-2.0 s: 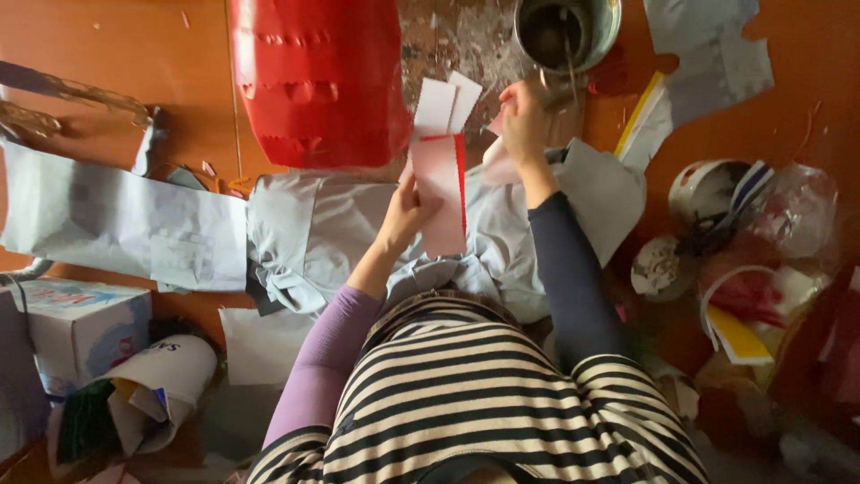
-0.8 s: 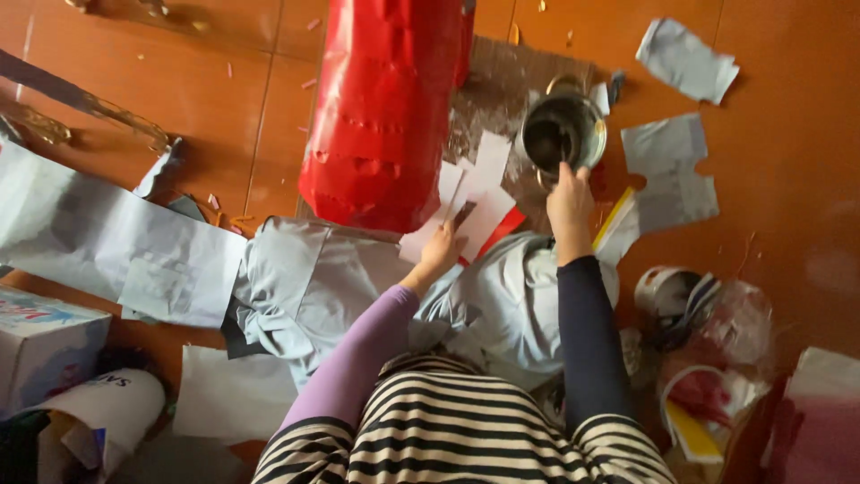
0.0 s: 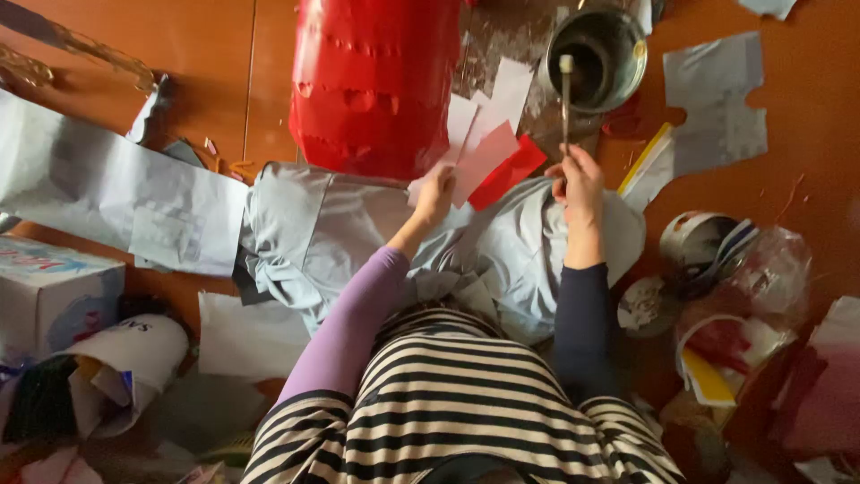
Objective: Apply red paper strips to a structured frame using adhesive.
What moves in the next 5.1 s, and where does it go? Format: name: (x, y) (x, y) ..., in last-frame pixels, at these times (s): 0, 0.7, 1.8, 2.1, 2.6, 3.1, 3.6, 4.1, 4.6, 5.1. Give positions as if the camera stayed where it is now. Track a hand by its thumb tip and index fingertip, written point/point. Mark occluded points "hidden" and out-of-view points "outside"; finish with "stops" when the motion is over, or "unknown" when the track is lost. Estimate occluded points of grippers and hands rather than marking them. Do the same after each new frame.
thin glue brush: (566, 108) (542, 95) (468, 119) (459, 193) (486, 207) (471, 113) (514, 118) (617, 160) stops
red paper strip with white back: (482, 161) (493, 166) (443, 171) (436, 172) (440, 155) (449, 137) (451, 143) (470, 166) (526, 169) outside
left hand: (455, 179)/(454, 166) (471, 167)/(472, 167) (430, 182)/(422, 172) (435, 166)/(442, 165) (429, 157)/(441, 155) (432, 172)/(441, 174) (426, 190)/(435, 180) (458, 177)/(467, 165) (417, 257)/(422, 249) outside
right hand: (567, 154)/(563, 143) (538, 140)/(529, 134) (485, 170)/(479, 146) (477, 231)/(471, 214) (497, 239)/(489, 224) (469, 155)/(472, 139) (506, 136)/(512, 119) (493, 158)/(495, 114) (598, 72)/(569, 75) outside

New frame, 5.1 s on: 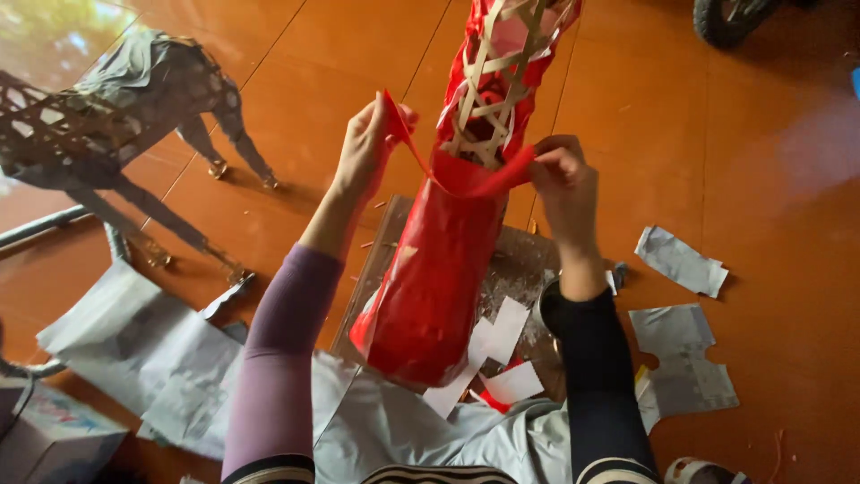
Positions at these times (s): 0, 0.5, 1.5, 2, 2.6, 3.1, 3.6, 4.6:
thin glue brush: (599, 343) (599, 343) (599, 343) (599, 343) (599, 343) (599, 343) (599, 343) (553, 323)
red paper strip with white back: (460, 181) (478, 149) (474, 151) stops
red paper strip with white back: (512, 384) (512, 384) (512, 384) (512, 384) (512, 384) (503, 384) (526, 379) (494, 372)
left hand: (388, 102)/(412, 116) (439, 96)/(447, 108) (422, 110)/(447, 95) (413, 107)/(447, 97) (389, 118)/(426, 114) (357, 372)/(368, 375) (448, 398)/(452, 398) (458, 392)/(457, 388)
right hand: (531, 164)/(533, 170) (530, 147)/(523, 151) (529, 122)/(522, 124) (534, 129)/(545, 102) (506, 219)/(507, 192) (488, 380)/(488, 386) (490, 394)/(488, 393) (566, 364)/(563, 354)

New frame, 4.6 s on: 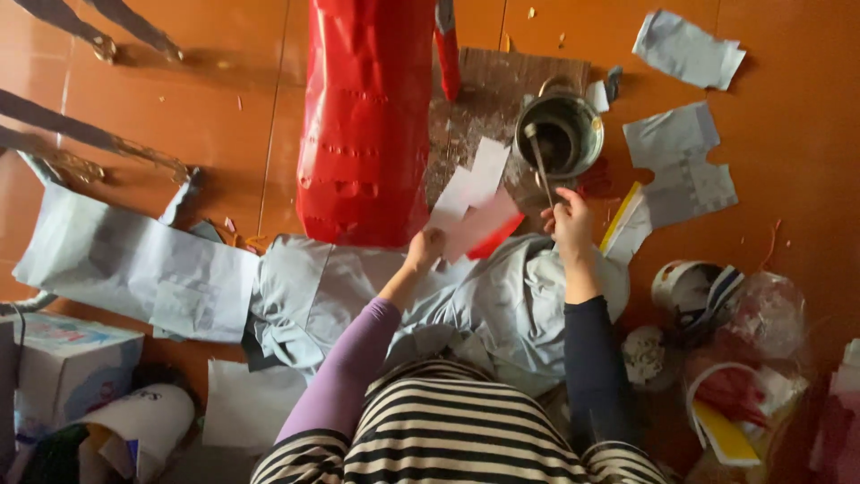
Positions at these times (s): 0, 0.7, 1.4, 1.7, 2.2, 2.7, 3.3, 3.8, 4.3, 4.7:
thin glue brush: (542, 168) (453, 194) (463, 237) (474, 241) (449, 198) (450, 198) (588, 163) stops
red paper strip with white back: (477, 225) (456, 216) (451, 208) (449, 208) (446, 218) (447, 214) (454, 221) (464, 253) hidden outside
left hand: (444, 244)/(443, 239) (450, 239)/(455, 233) (439, 213)/(450, 214) (431, 214)/(444, 213) (432, 236)/(442, 232) (436, 232)/(447, 229) (433, 216)/(445, 219) (447, 229)/(444, 221) outside outside
right hand: (556, 203)/(553, 192) (483, 232)/(475, 220) (499, 288)/(491, 274) (506, 285)/(498, 270) (471, 236)/(461, 217) (468, 231)/(459, 214) (470, 236)/(464, 229) (472, 227)/(472, 188) outside outside

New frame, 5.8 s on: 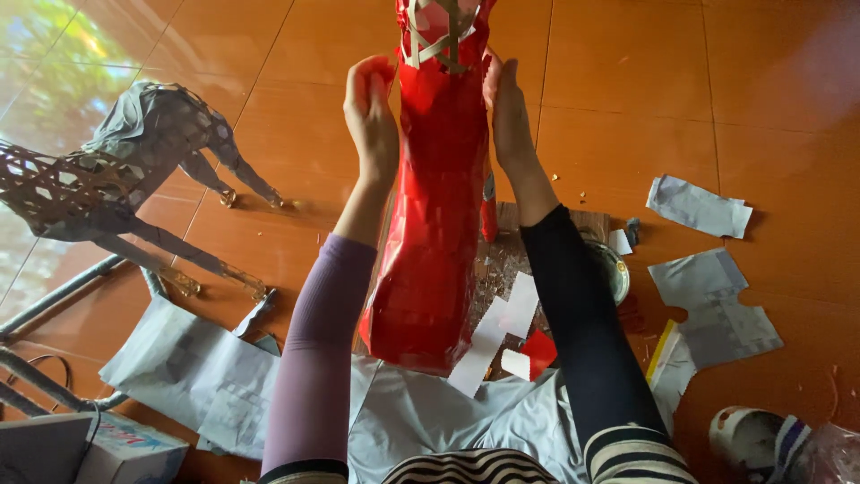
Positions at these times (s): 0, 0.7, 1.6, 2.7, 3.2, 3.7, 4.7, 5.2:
thin glue brush: (589, 302) (589, 302) (589, 302) (589, 302) (609, 294) (568, 316) (500, 383) (513, 415)
red paper strip with white back: (532, 355) (532, 355) (532, 355) (517, 352) (505, 363) (503, 362) (489, 381) (497, 377)
left hand: (377, 72)/(390, 55) (383, 64)/(414, 51) (371, 77)/(384, 64) (496, 391)/(490, 349) (492, 385)/(492, 387) (493, 378)/(494, 369) (487, 375)/(502, 381) (485, 367)/(504, 371)
right hand: (510, 62)/(474, 48) (495, 65)/(489, 53) (503, 117)/(487, 91) (525, 370)/(525, 364) (579, 326)/(583, 319) (575, 363)/(576, 348) (530, 434)/(527, 415) (545, 467)/(541, 464)

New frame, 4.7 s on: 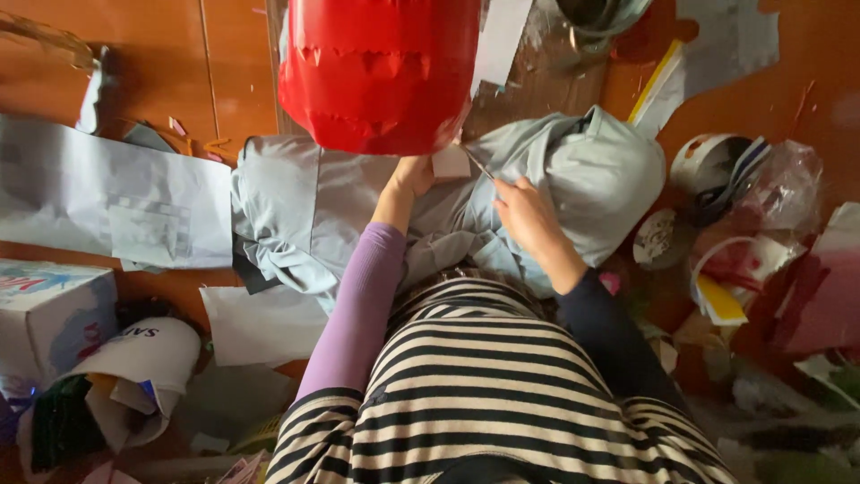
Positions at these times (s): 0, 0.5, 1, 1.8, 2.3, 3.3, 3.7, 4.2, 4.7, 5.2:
thin glue brush: (478, 164) (487, 194) (468, 118) (606, 27) (612, 39) stops
red paper strip with white back: (451, 151) (460, 145) (456, 132) (459, 125) (485, 119) hidden hidden hidden hidden hidden
right hand: (500, 201)/(496, 180) (513, 228)/(509, 224) (488, 155)/(488, 134) (608, 60)/(618, 41) (501, 162)/(502, 155) unknown

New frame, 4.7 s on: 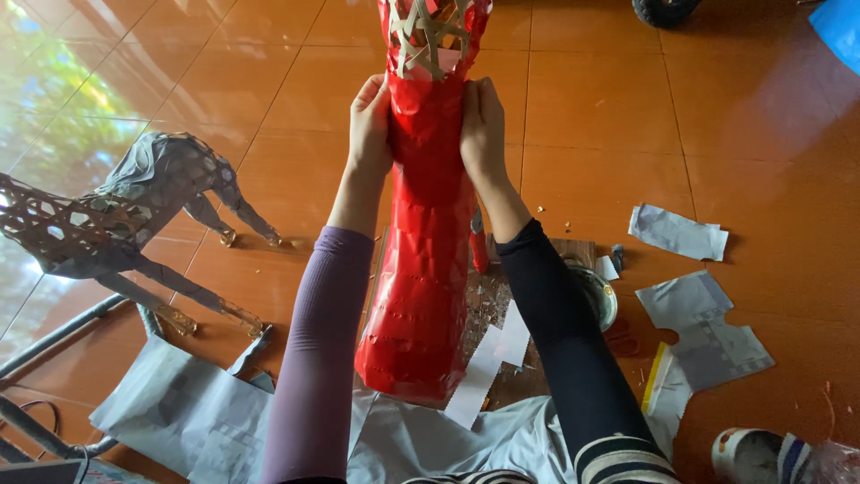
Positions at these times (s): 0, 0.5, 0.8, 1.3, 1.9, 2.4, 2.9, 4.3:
red paper strip with white back: (426, 105) (425, 109) (428, 115) (422, 89) (421, 86) (423, 77) (424, 84) (417, 69)
left hand: (387, 77)/(399, 80) (402, 87)/(417, 74) (410, 99)/(426, 89) (374, 80)/(387, 58) (369, 67)/(416, 85) (366, 72)/(391, 61) (434, 94)/(381, 51) (467, 126)/(408, 77)
right hand: (474, 85)/(464, 99) (457, 95)/(449, 84) (453, 105)/(448, 84) (451, 101)/(463, 69) (452, 83)/(458, 53) (493, 82)/(467, 67) (479, 71)/(467, 58) unknown

